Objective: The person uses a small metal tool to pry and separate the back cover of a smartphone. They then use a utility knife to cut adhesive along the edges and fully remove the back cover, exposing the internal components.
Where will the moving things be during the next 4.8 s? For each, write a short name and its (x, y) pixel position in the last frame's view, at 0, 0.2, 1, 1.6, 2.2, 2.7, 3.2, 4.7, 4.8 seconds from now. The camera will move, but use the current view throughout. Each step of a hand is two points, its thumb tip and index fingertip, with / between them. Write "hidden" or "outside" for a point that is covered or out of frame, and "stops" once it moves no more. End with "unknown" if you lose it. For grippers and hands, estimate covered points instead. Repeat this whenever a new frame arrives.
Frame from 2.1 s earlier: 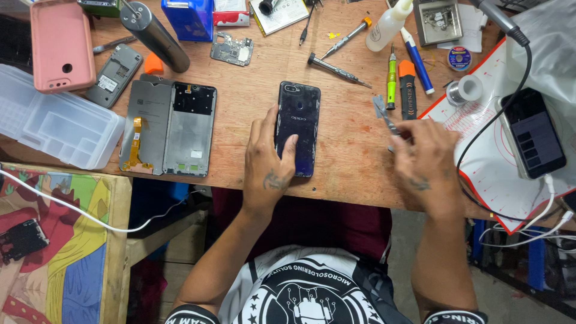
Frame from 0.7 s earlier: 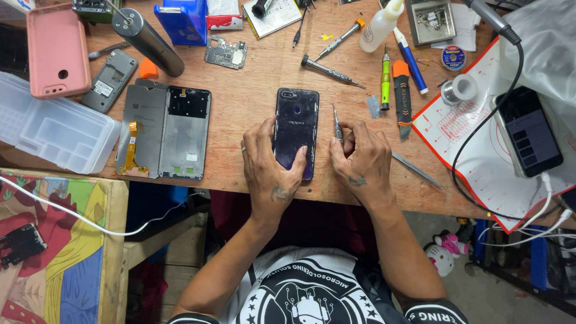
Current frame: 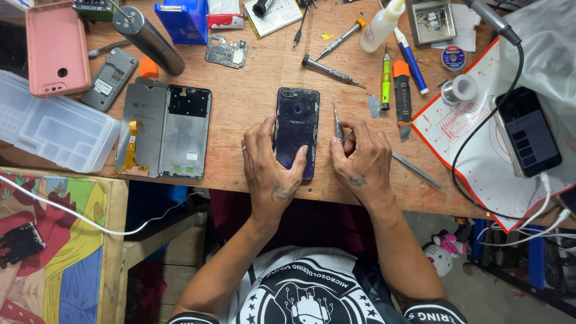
small thin metal pry blade: (373, 106) (373, 106) (373, 106) (373, 106) (373, 106) (373, 106) (373, 106) (326, 134) (323, 131)
left hand: (306, 151)/(273, 116) (306, 150)/(273, 117) (306, 150)/(272, 116) (305, 150)/(272, 115) (299, 147)/(271, 115) (298, 148)/(270, 121) (289, 140)/(277, 117) (286, 146)/(274, 126) (285, 147)/(274, 126)
right hand: (335, 140)/(342, 125) (335, 140)/(342, 125) (334, 139)/(341, 126) (334, 140)/(340, 125) (333, 140)/(340, 126) (319, 155)/(327, 134) (305, 167)/(318, 142) (332, 137)/(334, 127) (327, 136)/(331, 127)

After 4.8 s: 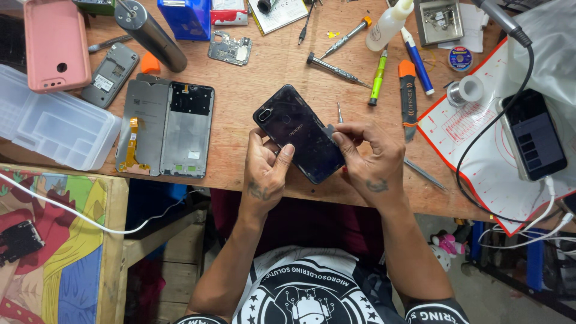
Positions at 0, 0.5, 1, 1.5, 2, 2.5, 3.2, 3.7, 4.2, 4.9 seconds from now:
dark Oppo smartphone: (300, 134) (298, 134) (299, 137) (297, 138) (293, 136) (288, 131) (287, 130) (286, 130) (281, 128) (270, 132)
small thin metal pry blade: (330, 131) (329, 127) (329, 134) (328, 138) (326, 144) (336, 152) (334, 151) (333, 150) (328, 150) (318, 149)
left hand: (291, 145)/(280, 124) (292, 145)/(280, 126) (288, 147)/(280, 124) (288, 144)/(280, 119) (280, 141)/(274, 118) (276, 140)/(266, 117) (277, 141)/(265, 120) (277, 139)/(264, 117) (270, 137)/(260, 117) (285, 141)/(250, 118)
right hand: (334, 135)/(338, 126) (333, 131)/(339, 124) (334, 139)/(335, 134) (332, 143)/(333, 137) (332, 151)/(335, 137) (341, 159)/(344, 145) (336, 159)/(337, 150) (341, 156)/(339, 146) (334, 156)/(334, 147) (321, 156)/(324, 144)

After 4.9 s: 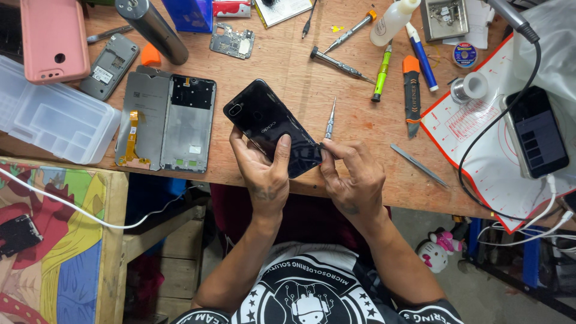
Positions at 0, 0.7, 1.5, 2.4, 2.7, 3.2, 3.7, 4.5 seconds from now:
dark Oppo smartphone: (273, 128) (272, 130) (272, 133) (273, 134) (274, 134) (276, 139) (278, 142) (269, 138)
small thin metal pry blade: (321, 146) (319, 149) (317, 151) (316, 152) (316, 155) (314, 165) hidden hidden
left hand: (288, 138)/(252, 113) (295, 138)/(253, 114) (298, 136)/(258, 120) (299, 137)/(259, 118) (299, 139)/(263, 117) (296, 144)/(265, 118) (295, 150)/(268, 117) (294, 139)/(255, 125)
right hand: (324, 153)/(327, 141) (321, 157)/(325, 148) (320, 156)/(324, 150) (320, 159)/(320, 148) (320, 163)/(319, 153) (319, 173)/(314, 161) (316, 180)/(304, 173) (318, 163)/(320, 155)

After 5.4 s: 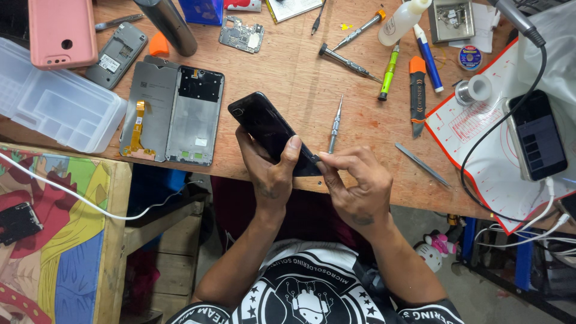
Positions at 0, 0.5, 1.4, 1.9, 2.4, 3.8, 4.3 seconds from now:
dark Oppo smartphone: (274, 134) (276, 132) (281, 127) (281, 127) (278, 128) (294, 129) (287, 128)
small thin metal pry blade: (316, 157) (312, 153) (319, 151) (316, 154) (315, 154) (324, 151) (323, 148)
left hand: (297, 140)/(265, 120) (304, 137)/(267, 117) (316, 140)/(263, 105) (312, 144)/(273, 105) (308, 144)/(271, 106) (324, 162)/(253, 95) (315, 140)/(263, 91)
right hand: (319, 164)/(323, 155) (321, 164)/(320, 151) (322, 158)/(324, 149) (325, 158)/(322, 147) (318, 156)/(322, 148) (330, 148)/(328, 144) (339, 139)/(334, 129)

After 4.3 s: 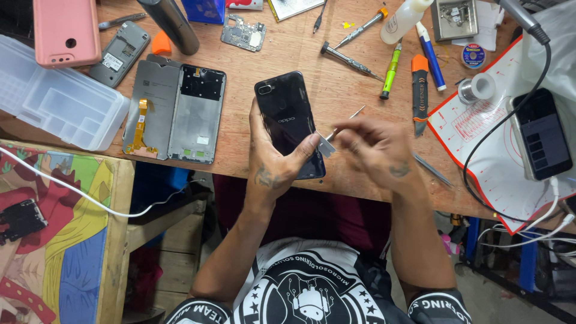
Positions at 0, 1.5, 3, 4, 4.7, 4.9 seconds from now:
small thin metal pry blade: (326, 146) (325, 144) (326, 144) (326, 141) (371, 94) (371, 94)
silver screwdriver with red cap: (343, 125) (330, 54) stops
orange and black opener knife: (420, 92) (378, 128) (369, 128) (356, 134) stops
left hand: (318, 137)/(266, 87) (320, 128)/(285, 110) (309, 117)/(295, 114) (305, 115)/(292, 113) (299, 113)/(292, 121) (296, 111)/(293, 121)
right hand: (342, 137)/(337, 127) (349, 141)/(357, 126) (346, 142)/(349, 149) (329, 133)/(329, 100) (390, 64)/(398, 56) (396, 35)/outside

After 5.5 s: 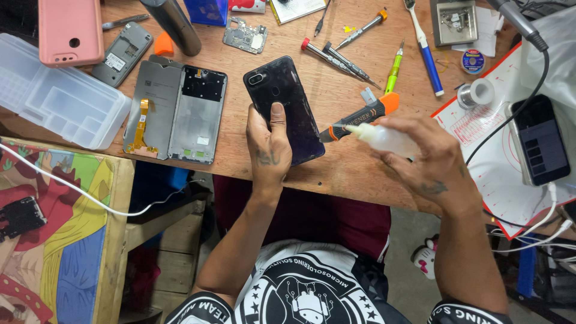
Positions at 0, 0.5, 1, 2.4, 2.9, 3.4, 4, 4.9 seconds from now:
orange and black opener knife: (361, 118) (360, 117) (359, 116) (351, 138) (347, 143) (347, 146) (346, 149) (344, 163)
translucent squeeze bottle with nozzle: (389, 140) (387, 147) (387, 146) (398, 31) stops
left hand: (279, 102)/(283, 112) (280, 101)/(283, 109) (279, 102)/(283, 110) (284, 98)/(287, 102) (292, 99)/(291, 103) (292, 101)/(291, 108) (287, 98)/(288, 110) (275, 96)/(279, 101)
right hand: (379, 154)/(386, 119) (379, 163)/(382, 130) (381, 161)/(382, 128) (342, 155)/(334, 131) (345, 157)/(332, 139) (343, 160)/(332, 141) (339, 165)/(328, 142) (326, 167)/(333, 147)

